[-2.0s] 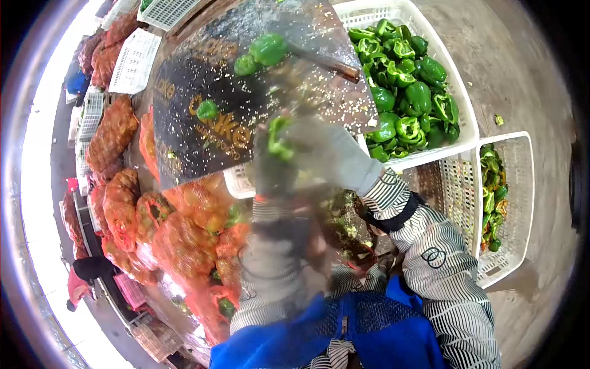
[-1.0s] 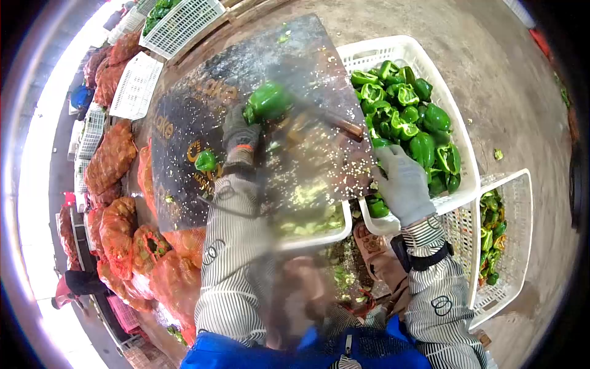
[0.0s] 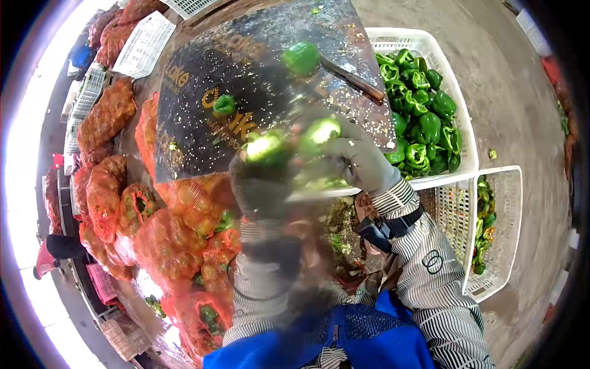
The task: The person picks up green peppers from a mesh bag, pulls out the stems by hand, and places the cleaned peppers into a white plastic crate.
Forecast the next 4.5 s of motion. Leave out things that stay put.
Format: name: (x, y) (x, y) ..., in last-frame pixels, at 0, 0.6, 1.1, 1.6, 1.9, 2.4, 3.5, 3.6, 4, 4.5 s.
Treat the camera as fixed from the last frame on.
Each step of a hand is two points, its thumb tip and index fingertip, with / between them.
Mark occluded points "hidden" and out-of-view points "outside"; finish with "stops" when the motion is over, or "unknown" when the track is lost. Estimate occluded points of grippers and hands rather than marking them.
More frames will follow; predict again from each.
small green pepper: (264, 148) (286, 159) (285, 164) (301, 174) (295, 177) (286, 176) (292, 185) (295, 182) (299, 185) (312, 173)
left hand: (240, 145)/(272, 130) (284, 172)/(286, 138) (281, 163)/(282, 139) (303, 180)/(302, 158) (310, 187)/(297, 158) (287, 176)/(288, 156) (300, 189)/(291, 165) (306, 191)/(304, 175) (296, 180)/(290, 163) (302, 178)/(300, 164)
right hand: (330, 142)/(310, 127) (304, 166)/(288, 138) (303, 185)/(291, 152) (311, 191)/(306, 163) (309, 177)/(305, 160) (302, 186)/(292, 164) (309, 197)/(306, 189) (309, 195)/(304, 185) (322, 194)/(310, 170) (335, 186)/(332, 153)

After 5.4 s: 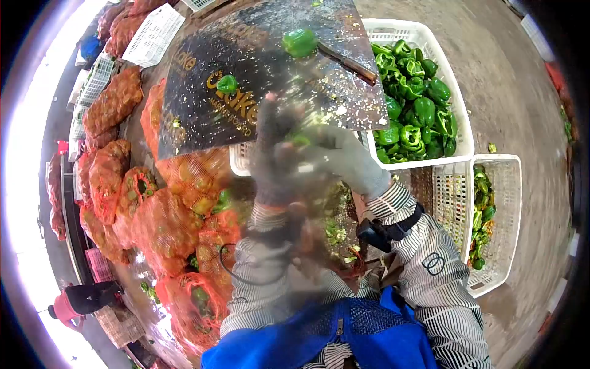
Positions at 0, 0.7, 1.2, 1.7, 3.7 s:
small green pepper: (298, 143) (296, 157) (276, 160) (270, 153) (262, 149)
left hand: (322, 144)/(266, 92) (294, 155)/(276, 121) (273, 155)/(275, 133) (233, 138)/(259, 121) (258, 139)/(267, 131)
right hand: (304, 151)/(303, 144) (302, 159)/(290, 133) (287, 172)/(278, 136) (284, 166)/(280, 130) (286, 170)/(291, 157)

